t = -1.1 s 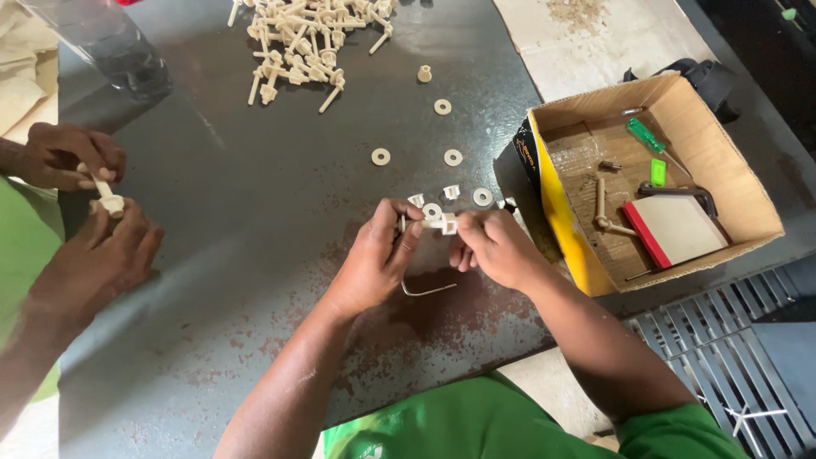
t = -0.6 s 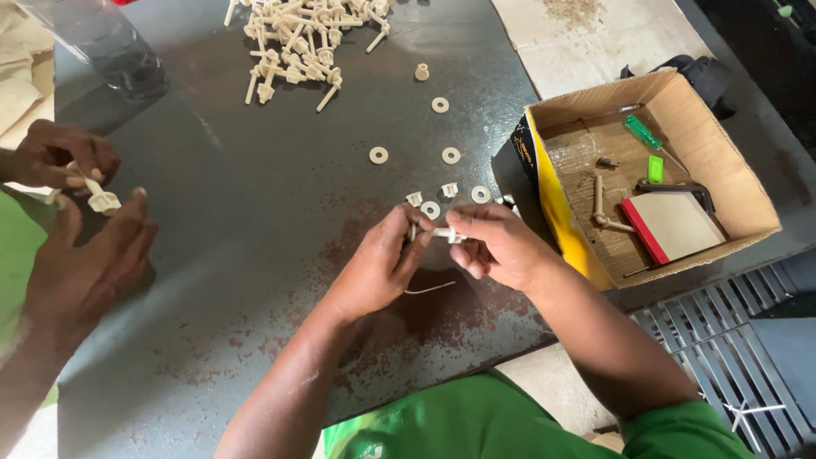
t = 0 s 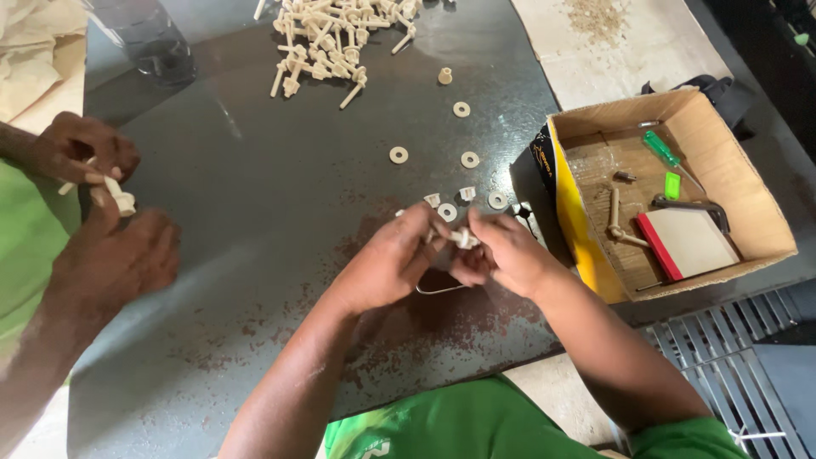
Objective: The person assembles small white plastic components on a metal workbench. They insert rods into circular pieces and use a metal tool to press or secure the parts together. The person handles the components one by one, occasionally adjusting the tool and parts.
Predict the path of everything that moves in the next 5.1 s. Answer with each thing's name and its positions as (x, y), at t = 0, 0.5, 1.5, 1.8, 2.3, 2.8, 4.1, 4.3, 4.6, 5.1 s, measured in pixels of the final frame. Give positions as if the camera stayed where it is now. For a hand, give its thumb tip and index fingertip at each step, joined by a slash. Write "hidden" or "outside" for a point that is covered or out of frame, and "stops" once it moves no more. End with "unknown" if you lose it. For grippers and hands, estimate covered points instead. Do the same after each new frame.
white plastic bolt with washer and nut: (460, 237) (435, 229) hidden hidden hidden hidden hidden hidden hidden hidden
L-shaped metal hex key: (423, 292) (423, 292) (423, 292) (423, 292) (423, 292) (423, 273) (477, 257) (481, 254) (485, 273) (485, 273)
small white plastic rod: (400, 213) (372, 196) (359, 193) (356, 192) (361, 188) (356, 190) (367, 189) (369, 181) (357, 184) hidden
left hand: (435, 242)/(440, 229) (410, 224)/(411, 218) (385, 179)/(380, 171) (409, 206)/(402, 198) (410, 211)/(406, 202) (404, 216)/(408, 204) (411, 225)/(407, 220) (410, 223)/(406, 214) (408, 198)/(395, 196) (461, 158)/(449, 151)
right hand: (472, 223)/(451, 233) (437, 216)/(429, 217) (484, 152)/(481, 124) (526, 250)/(537, 219) (520, 267)/(544, 235) (520, 267)/(543, 237) (522, 261)/(548, 235) (523, 264)/(561, 239) (501, 358)/(537, 347) outside

